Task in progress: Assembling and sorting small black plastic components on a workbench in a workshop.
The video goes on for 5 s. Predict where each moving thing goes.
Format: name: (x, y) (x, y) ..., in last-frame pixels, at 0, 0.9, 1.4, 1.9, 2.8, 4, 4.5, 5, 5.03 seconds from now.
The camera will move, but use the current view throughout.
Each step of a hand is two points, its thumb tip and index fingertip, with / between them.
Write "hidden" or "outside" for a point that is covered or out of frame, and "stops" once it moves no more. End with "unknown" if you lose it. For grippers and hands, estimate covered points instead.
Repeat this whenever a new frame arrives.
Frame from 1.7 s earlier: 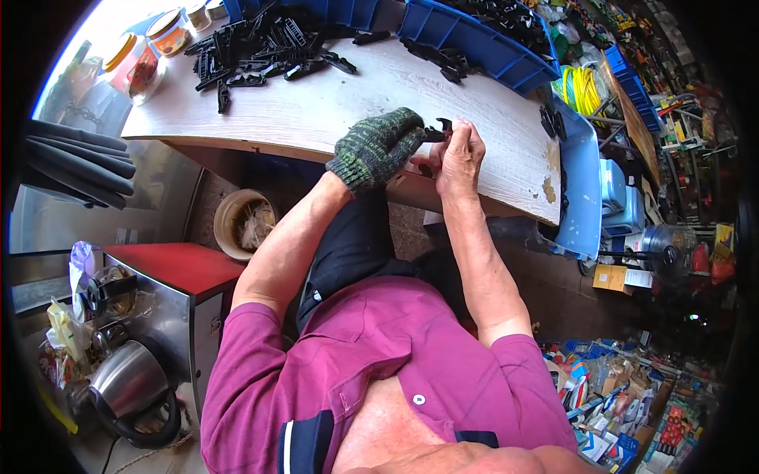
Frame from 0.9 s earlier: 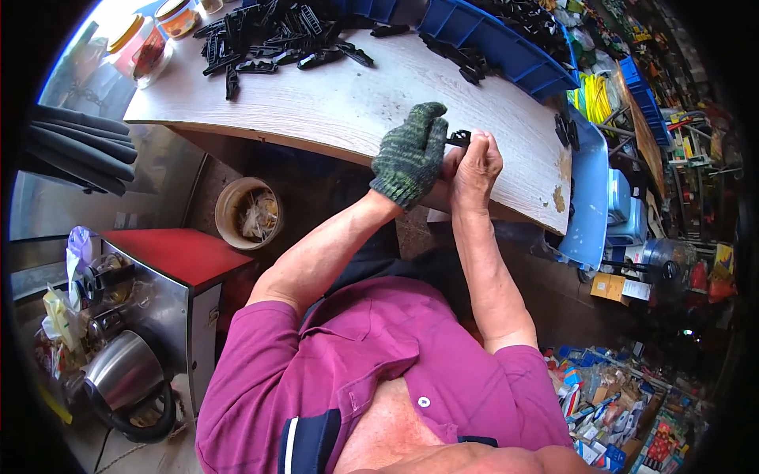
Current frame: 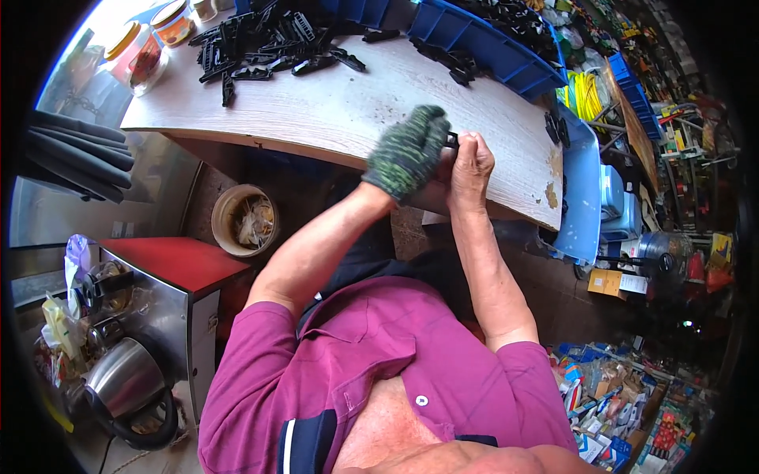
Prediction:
long black plastic clip body: (448, 141) (557, 126) (557, 126) (557, 126) (557, 126) (557, 126) (557, 126) hidden hidden
long black plastic clip body: hidden (374, 91) (388, 95) (402, 105) (371, 98) (448, 130) (463, 123) (547, 118) (547, 118)
small black plastic lever: (459, 77) (459, 77) (459, 75) (459, 93) (447, 111) (453, 124) (474, 123) hidden hidden
long black plastic clip body: (347, 59) (347, 59) (347, 59) (347, 59) (347, 59) (347, 59) (371, 70) (393, 82) (392, 82)
left hand: (440, 122)/(437, 107) (373, 95)/(368, 82) (388, 98)/(382, 85) (407, 105)/(406, 85) (444, 122)/(448, 105) (437, 123)/(436, 109) (372, 69)/(376, 50) (379, 87)/(386, 76) (379, 88)/(387, 75)
right hand: (468, 132)/(460, 149) (538, 111)/(529, 125) (464, 75)/(469, 86) (470, 93)/(470, 102) (461, 101)/(449, 116) (463, 119)/(455, 135) (492, 119)/(480, 139) (512, 106)/(509, 123) (500, 100)/(500, 118)

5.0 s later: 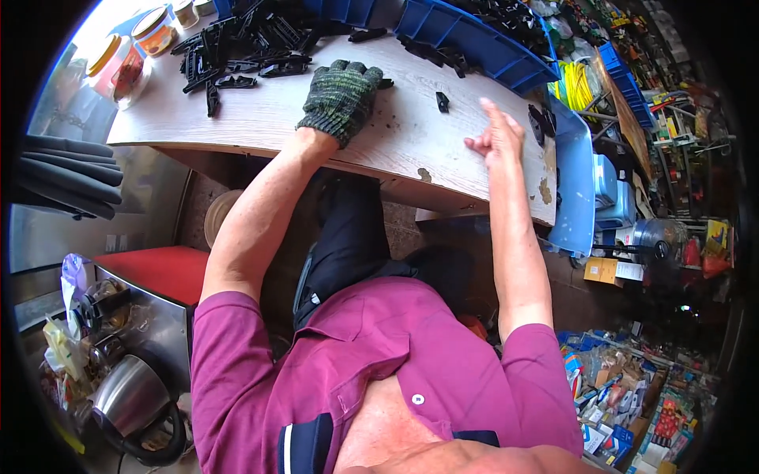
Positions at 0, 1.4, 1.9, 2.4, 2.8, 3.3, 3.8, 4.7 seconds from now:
black plastic clip: (537, 130) (537, 130) (537, 130) (537, 130) (537, 130) (537, 130) (537, 130) (543, 111)
long black plastic clip body: (381, 83) (391, 93) (442, 124) (449, 128) (456, 131) (458, 132) (481, 130) hidden
small black plastic lever: (442, 102) (448, 117) (455, 119) (459, 126) (466, 129) (463, 130) (493, 131) hidden
left hand: (368, 90)/(376, 76) (384, 102)/(381, 90) (431, 126)/(431, 116) (440, 123)/(440, 109) (440, 119)/(439, 108) (453, 123)/(452, 110) (453, 129)/(449, 111) (473, 148)/(471, 129)
right hand: (491, 98)/(491, 116) (457, 107)/(447, 122) (469, 112)/(451, 123) (470, 119)/(459, 135) (474, 121)/(465, 136) (474, 123)/(467, 142) (506, 126)/(497, 136) (536, 115)/(549, 120)

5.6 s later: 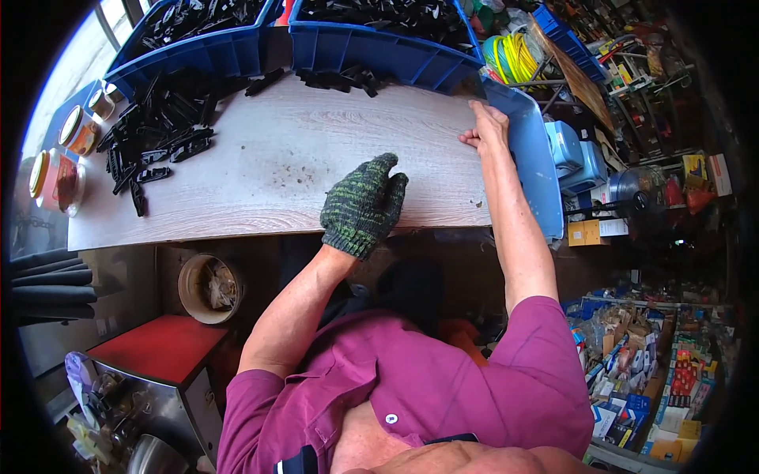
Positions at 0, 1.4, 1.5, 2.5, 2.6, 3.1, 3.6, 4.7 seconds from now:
long black plastic clip body: (264, 82) (287, 81) (291, 84) (329, 136) (317, 137) (317, 137) (315, 137) hidden
small black plastic lever: hidden (393, 109) (395, 112) (370, 153) (376, 153) (379, 154) (376, 155) hidden
left hand: (398, 179)/(393, 158) (278, 94)/(283, 79) (281, 98)/(287, 83) (336, 145)/(326, 125) (370, 163)/(365, 141) (371, 150)/(365, 140) (349, 144)/(333, 129) (379, 158)/(374, 138)
right hand: (469, 100)/(472, 106) (396, 99)/(396, 105) (396, 101)/(396, 107) (376, 141)/(377, 147) (376, 145)/(377, 154) (378, 144)/(372, 149) (383, 146)/(374, 160) (399, 140)/(393, 160)

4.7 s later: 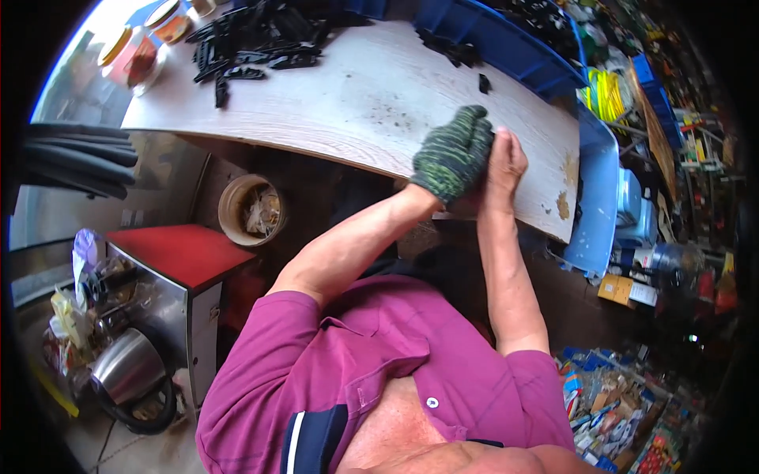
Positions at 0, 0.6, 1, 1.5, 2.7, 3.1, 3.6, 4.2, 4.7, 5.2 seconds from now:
long black plastic clip body: hidden (485, 131) (569, 150) hidden hidden hidden hidden hidden hidden hidden
small black plastic lever: hidden (499, 135) (578, 153) hidden hidden hidden hidden hidden hidden hidden
small black plastic lever: (484, 83) (484, 83) (484, 83) (488, 84) (457, 119) (475, 119) (468, 124) (549, 123) hidden hidden
long black plastic clip body: hidden hidden (379, 80) (417, 88) (417, 91) (453, 128) (464, 127) (540, 115) hidden hidden
long black plastic clip body: hidden hidden (354, 64) (357, 66) (357, 66) (357, 66) (357, 66) (371, 72) (383, 77) (387, 79)
left hand: (479, 133)/(479, 113) (307, 65)/(310, 53) (371, 91)/(378, 80) (411, 100)/(413, 85) (423, 107)/(415, 90) (437, 130)/(439, 116) (457, 125)/(456, 107) (379, 79)/(359, 69) (378, 82)/(370, 76) (385, 89)/(378, 75)
right hand: (500, 125)/(488, 141) (511, 124)/(500, 142) (590, 148)/(577, 154) (495, 83)/(504, 98) (467, 106)/(454, 119) (492, 113)/(472, 122) (481, 118)/(472, 131) (560, 124)/(546, 135) (496, 79)/(500, 88) (453, 59)/(461, 63)

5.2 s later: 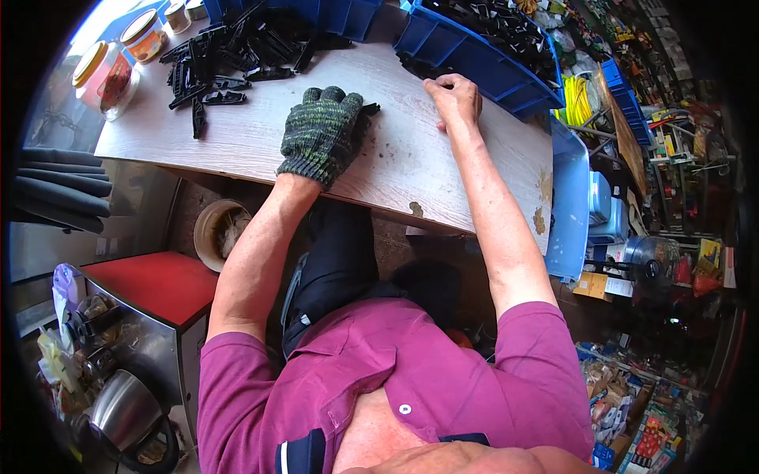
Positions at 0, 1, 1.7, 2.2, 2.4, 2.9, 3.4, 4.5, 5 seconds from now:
long black plastic clip body: (368, 109) hidden (360, 114) (421, 152) (420, 154) (418, 155) (415, 156) hidden hidden
small black plastic lever: hidden (416, 109) (413, 137) (438, 136) (434, 142) (433, 145) (432, 148) hidden hidden
long black plastic clip body: (199, 121) (199, 121) (199, 121) (199, 121) (199, 121) (199, 121) hidden (367, 116) (368, 114)
left hand: (364, 117)/(356, 102) (387, 127)/(376, 108) (369, 130)/(358, 107) (402, 152)/(400, 138) (406, 154)/(402, 143) (428, 144)/(422, 129) (233, 92)/(216, 87) (364, 118)/(357, 110) (364, 119)/(358, 107)
right hand: (429, 82)/(436, 85) (416, 104)/(416, 110) (420, 126)/(412, 141) (454, 130)/(433, 140) (453, 131)/(432, 142) (450, 138)/(443, 156) (448, 137)/(436, 153) (488, 102)/(489, 109) (440, 78)/(454, 82)

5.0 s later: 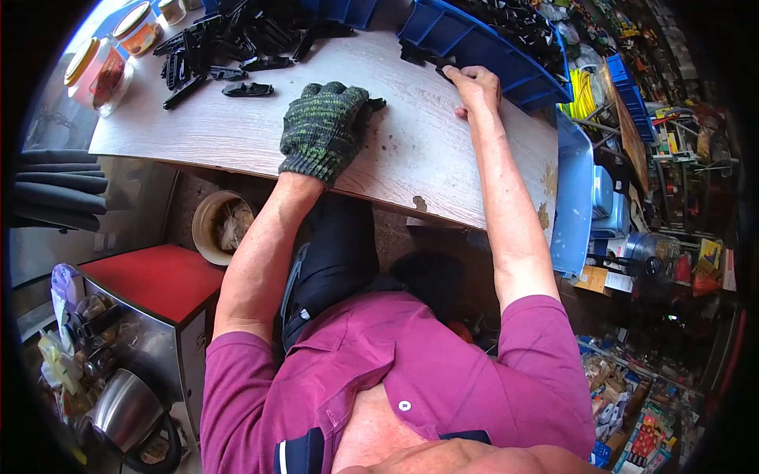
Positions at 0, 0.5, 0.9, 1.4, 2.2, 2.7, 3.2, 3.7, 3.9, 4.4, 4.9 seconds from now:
long black plastic clip body: (371, 105) (372, 105) (353, 110) (357, 108) (418, 134) (437, 141) (452, 142) (555, 149) hidden hidden hidden
small black plastic lever: (448, 73) (464, 83) (439, 113) (442, 125) (455, 130) (444, 139) (467, 143) hidden hidden hidden hidden
long black plastic clip body: (248, 89) (248, 89) (248, 89) (248, 89) (248, 89) (248, 89) (248, 89) (336, 101) (379, 106) stops
left hand: (367, 110)/(361, 98) (371, 107)/(361, 96) (412, 132)/(414, 107) (435, 134)/(435, 118) (405, 138)/(402, 124) (430, 135)/(429, 123) (380, 121)/(378, 96) (320, 110)/(333, 94) (362, 113)/(376, 94) (376, 109)/(376, 91) (376, 108)/(372, 89)
right hand: (446, 69)/(460, 73) (464, 85)/(462, 91) (452, 111)/(448, 120) (448, 120)/(440, 131) (473, 125)/(454, 145) (459, 131)/(449, 144) (480, 132)/(469, 151) (526, 120)/(523, 125) (486, 94)/(492, 96) (463, 83)/(471, 86) (461, 77)/(469, 83)

